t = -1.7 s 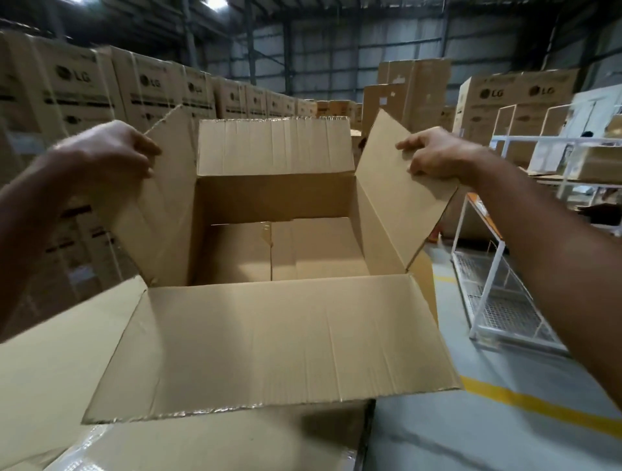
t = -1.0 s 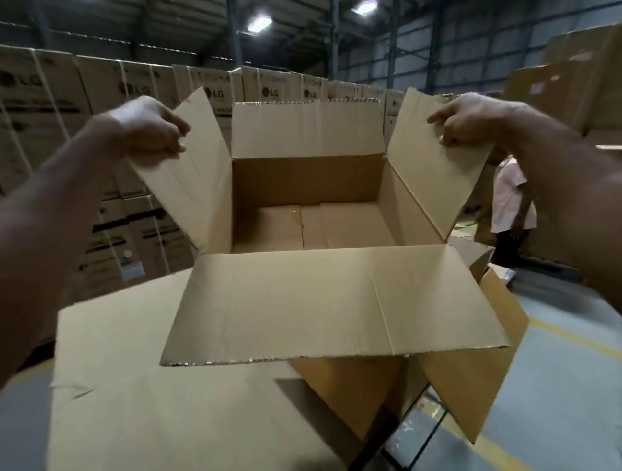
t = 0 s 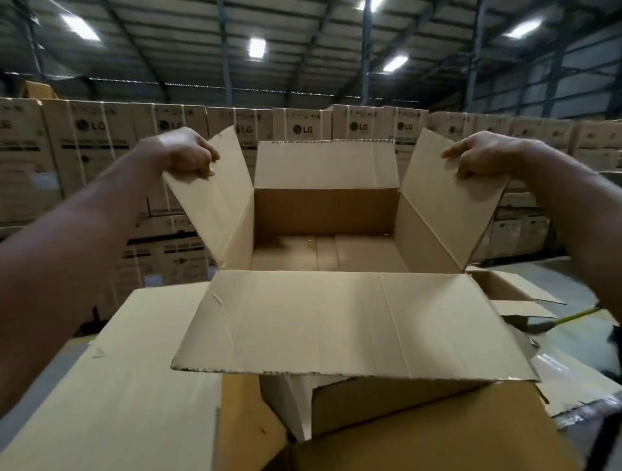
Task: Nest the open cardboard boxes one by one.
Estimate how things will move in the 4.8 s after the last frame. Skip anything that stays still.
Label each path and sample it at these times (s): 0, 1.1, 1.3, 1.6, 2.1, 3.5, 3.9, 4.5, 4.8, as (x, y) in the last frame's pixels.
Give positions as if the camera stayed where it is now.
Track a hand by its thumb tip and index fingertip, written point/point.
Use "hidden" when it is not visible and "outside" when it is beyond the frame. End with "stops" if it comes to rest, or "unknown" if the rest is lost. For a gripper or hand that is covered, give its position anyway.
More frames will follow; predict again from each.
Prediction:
large brown cardboard box: (330, 253) (352, 297) (352, 312) (350, 336) (348, 329) (349, 358) (349, 357) (344, 338) (344, 338)
left hand: (212, 172)/(219, 157) (288, 240)/(284, 223) (290, 260)/(284, 243) (290, 288)/(284, 270) (290, 322)/(286, 300) (287, 352)/(280, 332) (291, 359)/(280, 337) (321, 330)/(302, 322) (361, 330)/(347, 320)
right hand: (457, 173)/(442, 152) (468, 217)/(447, 202) (466, 234)/(445, 218) (456, 254)/(439, 240) (457, 280)/(441, 265) (456, 321)/(442, 308) (456, 326)/(444, 312) (457, 321)/(453, 312) (472, 319)/(465, 310)

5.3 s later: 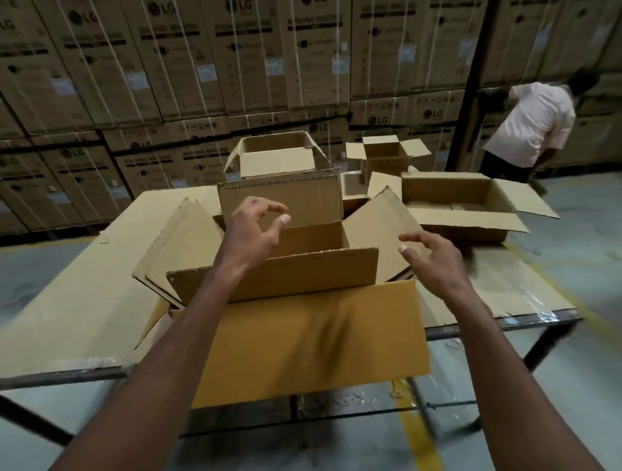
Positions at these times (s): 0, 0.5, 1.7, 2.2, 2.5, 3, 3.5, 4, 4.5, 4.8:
medium shallow brown cardboard box: (452, 206) (452, 206) (452, 206) (452, 206) (452, 206) (461, 208) (458, 205) (439, 215) (445, 209) (450, 209)
left hand: (285, 217)/(285, 207) (462, 258)/(461, 250) (570, 234)/(570, 233) (571, 199)/(572, 198) (535, 188)/(534, 188) (479, 181)/(477, 183) (429, 187)/(423, 187) (418, 201)/(402, 206) (439, 179)/(427, 168) (446, 179)/(437, 177)
right hand: (403, 245)/(402, 234) (512, 286)/(507, 273) (584, 242)/(576, 237) (578, 209)/(568, 204) (549, 200)/(543, 194) (527, 189)/(526, 184) (511, 161)/(505, 154) (498, 154)/(490, 148) (499, 156)/(491, 153) (507, 155)/(497, 153)

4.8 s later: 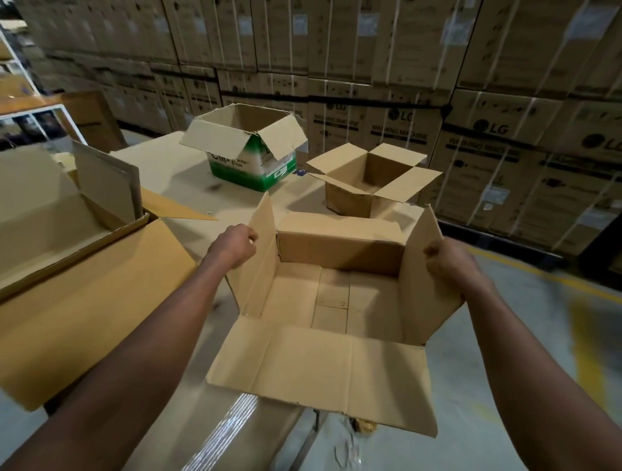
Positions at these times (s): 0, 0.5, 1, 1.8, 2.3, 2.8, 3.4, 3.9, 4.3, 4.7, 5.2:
medium shallow brown cardboard box: (332, 293) (334, 311) (317, 320) (130, 265) outside outside (14, 155) (61, 181) (69, 201) (80, 215) (101, 219)
left hand: (248, 244)/(256, 235) (236, 273)/(241, 258) (142, 341)/(148, 298) outside outside outside outside outside outside outside outside
right hand: (430, 264)/(425, 250) (453, 281)/(438, 261) (491, 281)/(478, 261) (151, 198)/(135, 124) outside outside outside outside outside outside outside

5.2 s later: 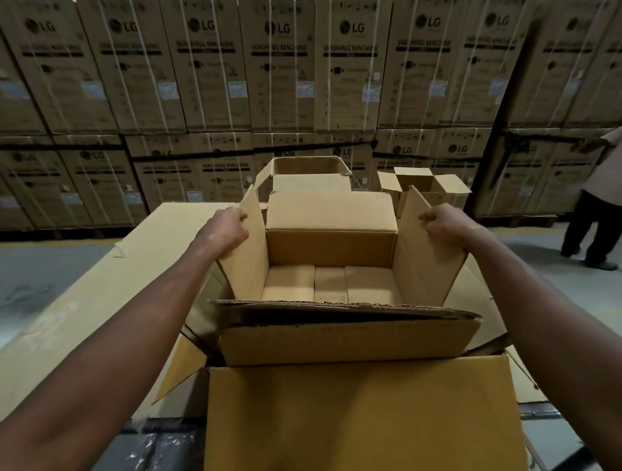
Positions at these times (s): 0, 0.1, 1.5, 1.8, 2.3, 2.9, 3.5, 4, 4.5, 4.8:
medium shallow brown cardboard box: (330, 275) (330, 277) (328, 304) (328, 304) (321, 291) (321, 291) (321, 291) hidden hidden hidden
left hand: (236, 227)/(242, 210) (234, 233)/(239, 215) (238, 292)/(240, 271) (248, 291)/(243, 273) (249, 274)/(244, 263) (182, 305)/(188, 300) outside outside outside outside
right hand: (428, 227)/(420, 212) (427, 234)/(418, 218) (430, 290)/(420, 270) (435, 296)/(424, 275) (427, 282)/(431, 273) (308, 263)/(303, 258) (28, 398)/(21, 397) outside outside outside

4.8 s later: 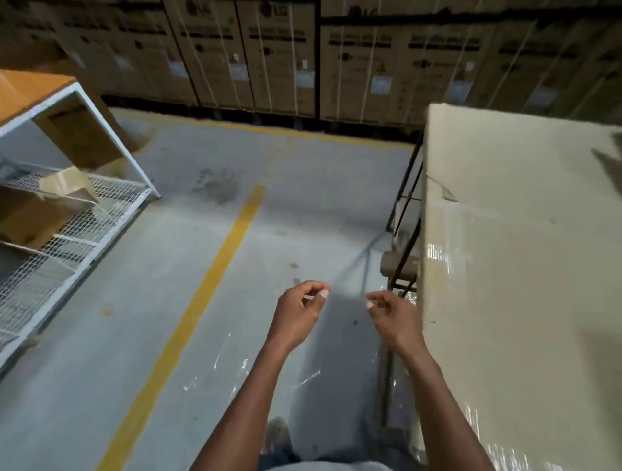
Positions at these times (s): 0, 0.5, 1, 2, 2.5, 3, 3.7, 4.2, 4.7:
left hand: (325, 291)/(333, 291) (321, 204)/(327, 200) (361, 110)/(366, 108) (468, 43)/(472, 44) (541, 41)/(545, 40) outside outside outside outside
right hand: (369, 302)/(365, 296) (362, 219)/(363, 211) (392, 128)/(392, 126) (481, 72)/(485, 67) (543, 66)/(549, 64) outside outside outside outside

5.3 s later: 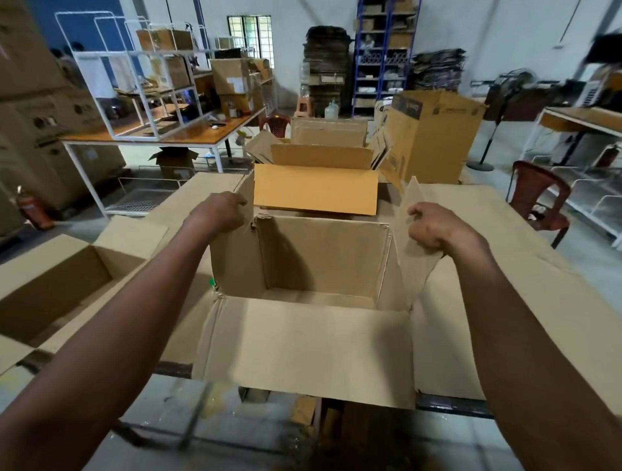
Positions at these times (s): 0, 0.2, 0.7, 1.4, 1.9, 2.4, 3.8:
green and white CM-1 carton: (316, 286) (317, 288) (349, 289) (568, 314) outside outside (553, 137)
left hand: (236, 216)/(245, 197) (243, 220)/(249, 198) (267, 213)/(274, 186) (502, 227)/(501, 194) outside outside (556, 105)/(546, 93)
right hand: (417, 229)/(406, 211) (419, 228)/(407, 211) (464, 240)/(458, 210) outside outside outside (585, 100)/(576, 90)

